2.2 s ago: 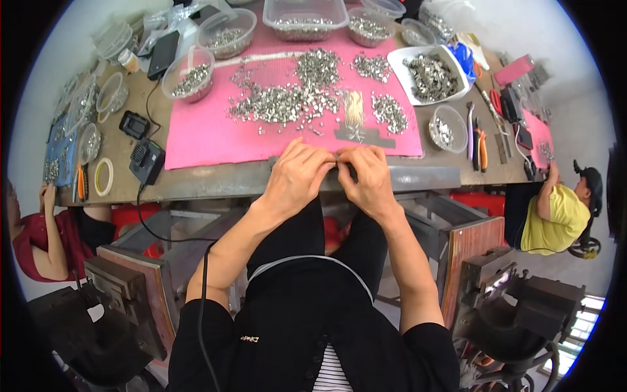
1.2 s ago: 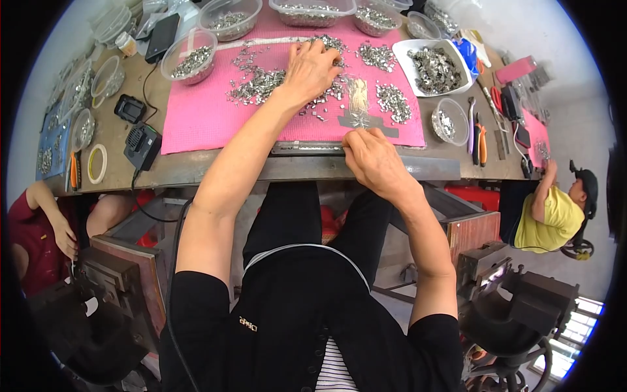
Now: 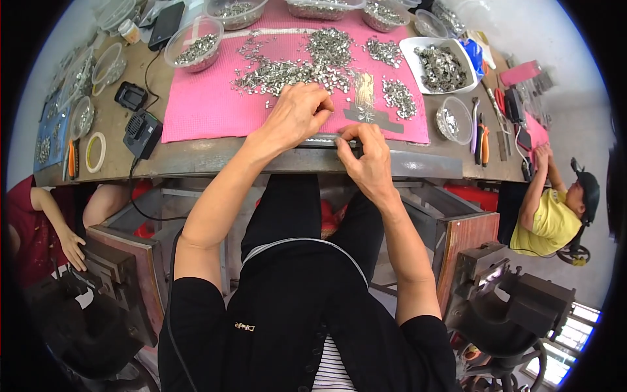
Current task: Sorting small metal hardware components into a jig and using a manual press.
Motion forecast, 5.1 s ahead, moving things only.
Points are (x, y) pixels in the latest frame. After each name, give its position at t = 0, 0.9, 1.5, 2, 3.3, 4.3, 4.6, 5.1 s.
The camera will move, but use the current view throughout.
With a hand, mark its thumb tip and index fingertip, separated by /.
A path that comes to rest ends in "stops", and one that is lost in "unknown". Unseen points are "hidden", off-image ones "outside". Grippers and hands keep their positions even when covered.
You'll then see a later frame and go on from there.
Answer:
left hand: (327, 112)/(324, 109) (325, 115)/(324, 111) (330, 131)/(331, 127) (333, 137)/(334, 133) (347, 111)/(350, 106) (350, 115)/(348, 109) (347, 117)/(350, 107) (348, 106)/(352, 102)
right hand: (339, 142)/(347, 138) (348, 142)/(352, 133) (362, 136)/(363, 131) (361, 136)/(362, 132) (365, 124)/(370, 121) (360, 137)/(364, 137) (353, 139)/(359, 138) (352, 138)/(359, 137)

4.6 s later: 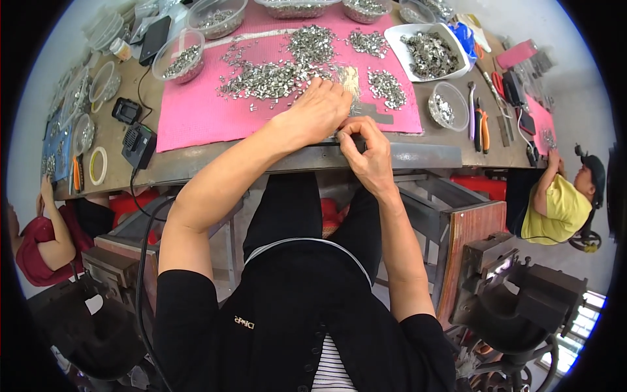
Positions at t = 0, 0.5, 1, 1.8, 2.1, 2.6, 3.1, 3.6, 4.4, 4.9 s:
left hand: (337, 113)/(338, 103) (335, 102)/(339, 97) (335, 108)/(336, 104) (333, 110)/(337, 105) (327, 108)/(334, 102) (329, 105)/(336, 100) (334, 109)/(332, 103) (329, 106)/(330, 101) (332, 110)/(334, 106) (319, 128)/(319, 122)
right hand: (342, 135)/(348, 133) (341, 134)/(347, 133) (339, 137)/(343, 134) (360, 133)/(362, 129) (353, 115)/(350, 108) (349, 117)/(353, 112) (340, 136)/(344, 131) (336, 136)/(337, 132) (359, 128)/(359, 122) (360, 127)/(359, 121)

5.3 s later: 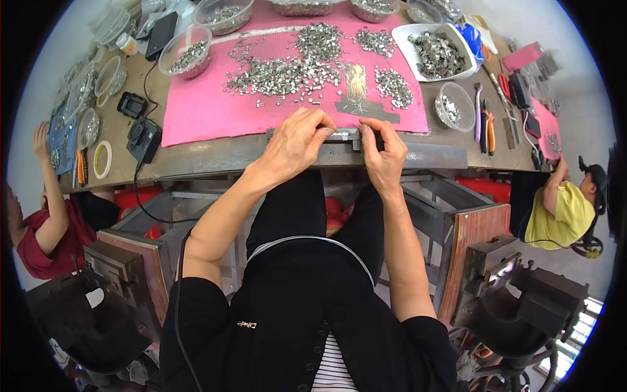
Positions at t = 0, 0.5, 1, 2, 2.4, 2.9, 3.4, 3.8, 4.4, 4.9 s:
left hand: (327, 130)/(326, 127) (332, 138)/(330, 132) (280, 116)/(274, 111) (260, 114)/(254, 110) (259, 113)/(255, 110) (274, 119)/(274, 115) (299, 132)/(298, 127) stops
right hand: (363, 127)/(363, 121) (366, 128)/(366, 122) (305, 103)/(307, 99) (316, 133)/(316, 129) (311, 134)/(313, 128) (289, 96)/(289, 93) (290, 99)/(292, 94) (291, 98)/(290, 94) (284, 97)/(289, 93) (318, 111)/(317, 106)

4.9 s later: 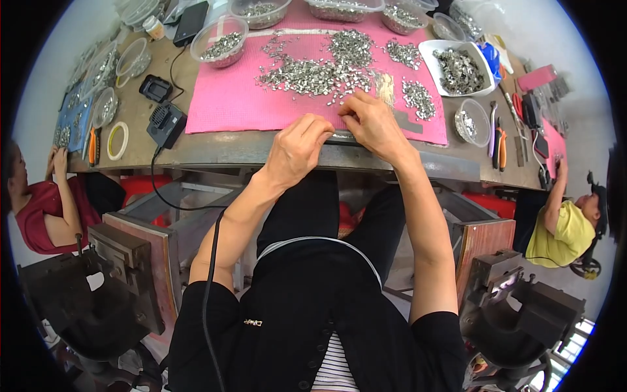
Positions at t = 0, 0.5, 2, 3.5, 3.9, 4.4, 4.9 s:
left hand: (326, 134)/(327, 129) (329, 141)/(331, 129) (275, 98)/(270, 95) (299, 95)/(295, 88) (296, 91)/(292, 88) (293, 98)/(289, 97) (279, 112)/(282, 108)
right hand: (346, 115)/(345, 109) (341, 116)/(343, 112) (313, 93)/(320, 91) (325, 100)/(330, 96) (340, 115)/(341, 110) (352, 117)/(355, 113) (350, 135)/(355, 131)

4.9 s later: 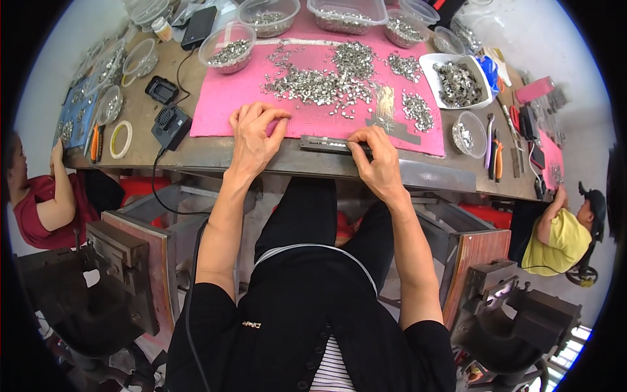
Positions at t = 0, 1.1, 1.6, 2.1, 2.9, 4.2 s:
left hand: (283, 120)/(286, 116) (283, 113)/(281, 108) (293, 121)/(290, 117) (348, 143)/(347, 139) (348, 143)/(347, 140) (341, 152)/(347, 125)
right hand: (351, 145)/(356, 140) (313, 104)/(314, 100) (339, 112)/(345, 111) (358, 128)/(361, 123) (368, 140)/(370, 137) (359, 147)/(362, 143)

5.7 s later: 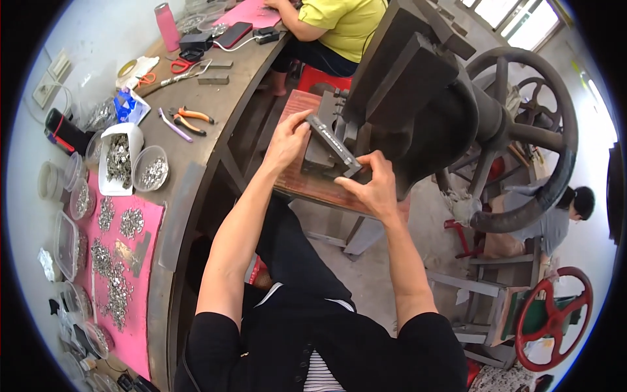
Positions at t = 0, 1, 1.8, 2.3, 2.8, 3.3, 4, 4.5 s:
dark steel bar jig: (333, 144) (341, 143) (343, 134) (337, 134) (319, 140) (321, 118) (230, 195) (158, 286)
dark iron press handwheel with tied rag: (507, 132) (506, 134) (508, 136) (502, 135) (500, 138) (500, 141) (497, 164) (497, 164)
left hand: (307, 126)/(312, 111) (347, 183)/(333, 130) (356, 169)/(346, 120) (353, 167)/(342, 121) (324, 156)/(321, 121) (315, 125)/(323, 110) (225, 210)/(215, 197) (167, 296)/(155, 292)
right hand: (337, 182)/(358, 165) (515, 196)/(522, 201) (566, 126)/(561, 133) (556, 136)/(556, 144) (529, 162)/(538, 157) (555, 82)/(562, 76) (265, 197)/(263, 162) (177, 259)/(162, 256)

